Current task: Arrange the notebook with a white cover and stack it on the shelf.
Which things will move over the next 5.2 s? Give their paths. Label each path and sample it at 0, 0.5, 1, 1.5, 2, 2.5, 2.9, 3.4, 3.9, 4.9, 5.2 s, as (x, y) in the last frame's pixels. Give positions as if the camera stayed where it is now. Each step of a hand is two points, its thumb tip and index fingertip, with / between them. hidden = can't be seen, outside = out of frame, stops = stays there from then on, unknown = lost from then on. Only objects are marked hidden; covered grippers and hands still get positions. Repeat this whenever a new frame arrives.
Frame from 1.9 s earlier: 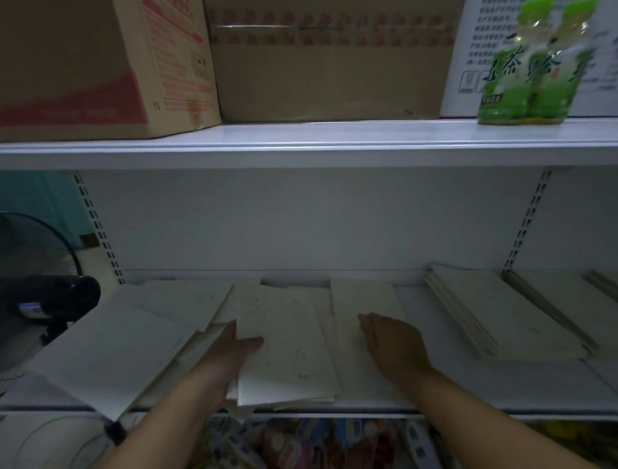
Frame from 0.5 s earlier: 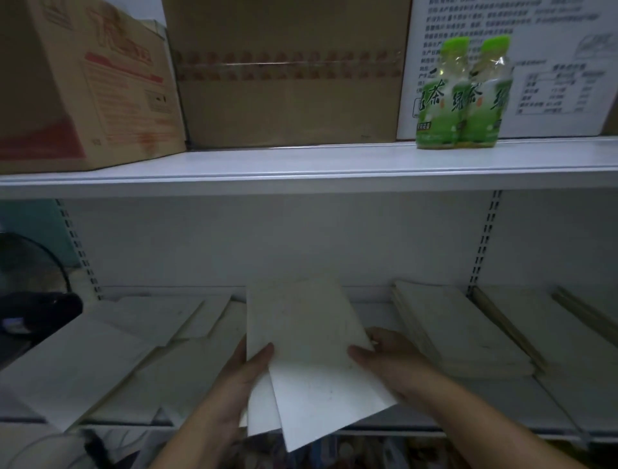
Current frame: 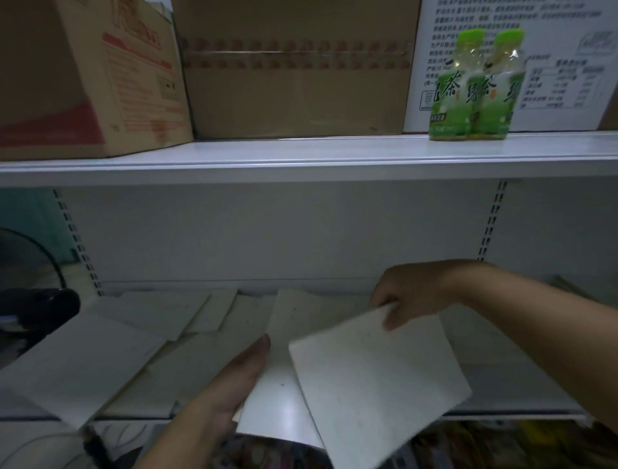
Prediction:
white notebook: (280, 377) (304, 353) hidden hidden hidden hidden hidden hidden hidden hidden hidden
white notebook: (377, 385) (365, 372) (493, 336) (565, 308) (540, 309) stops
white notebook: hidden hidden hidden hidden (299, 357) (299, 357) (299, 357) (299, 357) (294, 373) hidden hidden
white notebook: hidden hidden hidden hidden (308, 311) (308, 311) (308, 311) (308, 311) (311, 309) (175, 360) (26, 356)
white notebook: (85, 366) (85, 366) (85, 366) (85, 366) (85, 366) (85, 366) (85, 366) (85, 366) (85, 366) (85, 366) (146, 348)
left hand: (274, 334)/(292, 346) (322, 368)/(334, 330) (465, 313)/(470, 305) outside/(544, 285) (585, 355)/(553, 309) (586, 321)/(548, 292) (306, 374)/(280, 339) (268, 371)/(264, 344) (268, 352)/(254, 326) (124, 376)/(139, 333) outside
right hand: (381, 326)/(380, 326) (371, 310)/(387, 270) (540, 322)/(527, 318) (612, 305)/(584, 286) (577, 318)/(561, 315) (581, 304)/(570, 316) (402, 370)/(383, 337) (338, 340)/(333, 323) (337, 313)/(345, 289) (152, 293)/(149, 272) (129, 334)/(155, 318)

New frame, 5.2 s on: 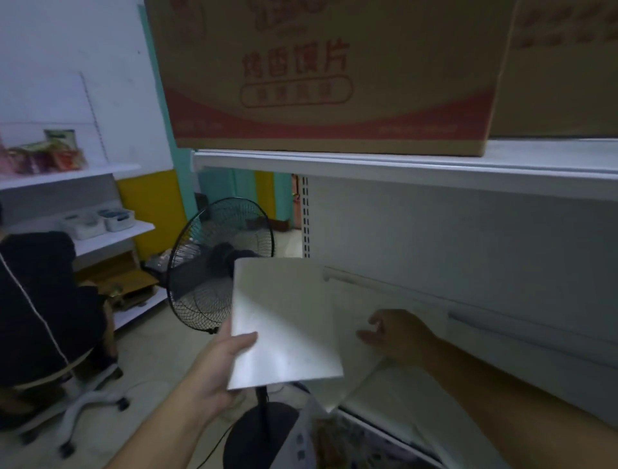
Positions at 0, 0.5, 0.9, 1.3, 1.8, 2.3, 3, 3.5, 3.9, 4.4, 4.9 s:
white notebook: (284, 322) (271, 300) (371, 327) hidden hidden hidden hidden hidden hidden hidden hidden
white notebook: (355, 343) (345, 342) (456, 330) outside hidden hidden outside hidden hidden hidden hidden
left hand: (260, 336)/(260, 305) (249, 301)/(250, 283) (378, 324)/(368, 304) outside unknown
right hand: (357, 330)/(372, 319) (365, 330)/(363, 315) (503, 357)/(507, 332) unknown

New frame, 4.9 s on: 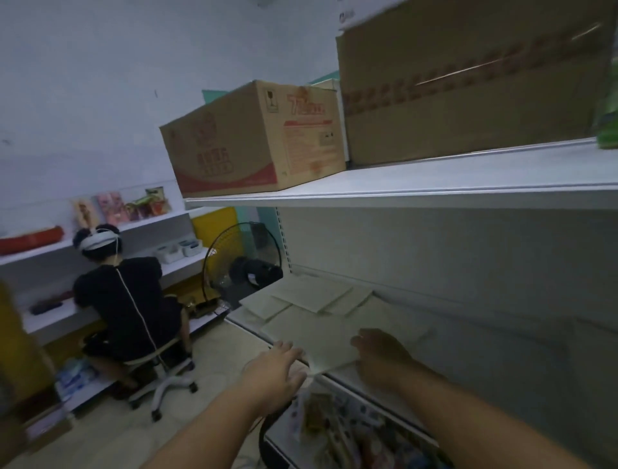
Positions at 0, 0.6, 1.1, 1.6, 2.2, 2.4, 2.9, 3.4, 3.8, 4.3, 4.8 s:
white notebook: (267, 303) (267, 303) (270, 281) (270, 293) (274, 302) (264, 291) (283, 276) (281, 272) hidden hidden hidden
white notebook: (310, 292) (310, 292) (310, 292) (325, 296) (324, 284) (280, 313) (289, 303) (285, 302) (264, 295) (274, 355) hidden
white notebook: hidden hidden hidden (252, 297) (252, 297) (252, 297) (310, 322) (304, 317) (280, 312) (232, 360) outside
left hand: (306, 367)/(303, 342) (274, 312)/(280, 310) (271, 284)/(280, 280) (260, 286)/(273, 280) (267, 292)/(275, 287) (274, 279)/(282, 280) (289, 287)/(296, 289) (285, 287)/(291, 287) (262, 280)/(267, 279) (295, 339)/(306, 339) outside
right hand: (357, 353)/(353, 335) (311, 307)/(310, 293) (261, 305)/(268, 310) (331, 307)/(360, 310) (340, 287)/(353, 280) (317, 292)/(317, 281) (354, 333)/(397, 335) (343, 335)/(375, 336) (295, 363)/(319, 334) (297, 432)/(289, 363) outside

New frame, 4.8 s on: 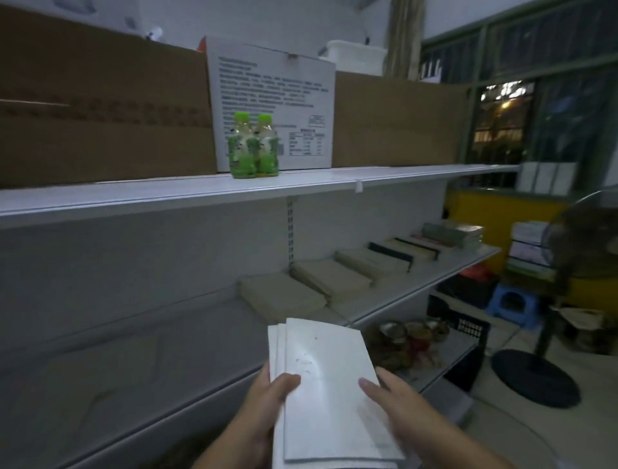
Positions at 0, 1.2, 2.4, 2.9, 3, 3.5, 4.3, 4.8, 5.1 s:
white notebook: (333, 392) (293, 276) (277, 289) stops
white notebook: hidden hidden (43, 426) (43, 426) (38, 440) (41, 459) outside hidden hidden
white notebook: hidden (104, 366) (104, 366) (104, 366) (104, 366) (101, 379) outside outside outside
left hand: (298, 381)/(298, 357) (282, 278)/(264, 279) (122, 358)/(99, 348) outside outside outside outside outside outside
right hand: (352, 384)/(349, 373) (304, 276)/(294, 264) (174, 343)/(163, 327) (75, 394)/(86, 378) (76, 381)/(85, 374) (91, 350)/(109, 345) outside outside outside

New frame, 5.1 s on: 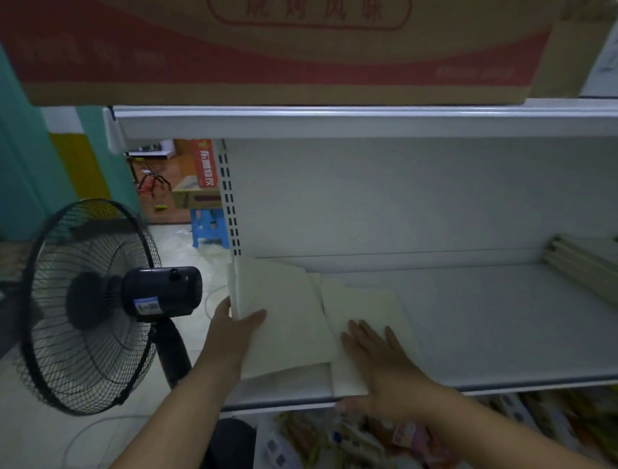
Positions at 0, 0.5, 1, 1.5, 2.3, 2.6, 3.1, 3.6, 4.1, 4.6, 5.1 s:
white notebook: (372, 334) (362, 307) (309, 327) outside outside outside outside outside outside outside hidden
left hand: (265, 312)/(250, 298) (267, 323)/(257, 309) (273, 316)/(267, 301) (563, 366)/(575, 368) outside outside outside outside outside (610, 287)/(549, 259) (493, 432)/(437, 386)
right hand: (340, 407)/(340, 324) (389, 319)/(373, 309) (304, 354)/(315, 301) outside outside outside outside outside outside outside/(611, 265) (498, 377)/(455, 342)

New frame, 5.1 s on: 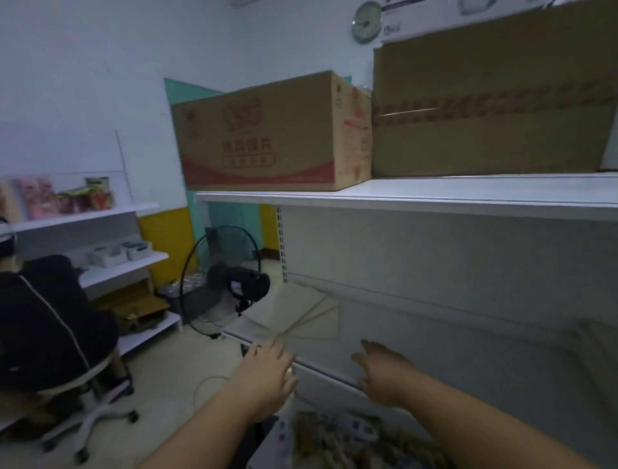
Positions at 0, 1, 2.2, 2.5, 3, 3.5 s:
white notebook: (284, 307) (287, 308) (283, 307) (268, 306) (275, 339) (271, 351)
white notebook: (317, 311) (317, 311) (343, 318) (299, 307) (284, 307) (286, 316)
white notebook: (322, 328) hidden hidden hidden (300, 313) (322, 330)
left hand: (300, 369)/(297, 343) (270, 311)/(259, 310) (263, 304)/(268, 299) (266, 294)/(266, 301) (263, 305)/(267, 304) (266, 310)/(269, 307)
right hand: (358, 372)/(350, 345) (306, 320)/(307, 319) (351, 308)/(360, 304) (311, 295)/(310, 293) (320, 323)/(327, 326) (372, 332)/(376, 325)

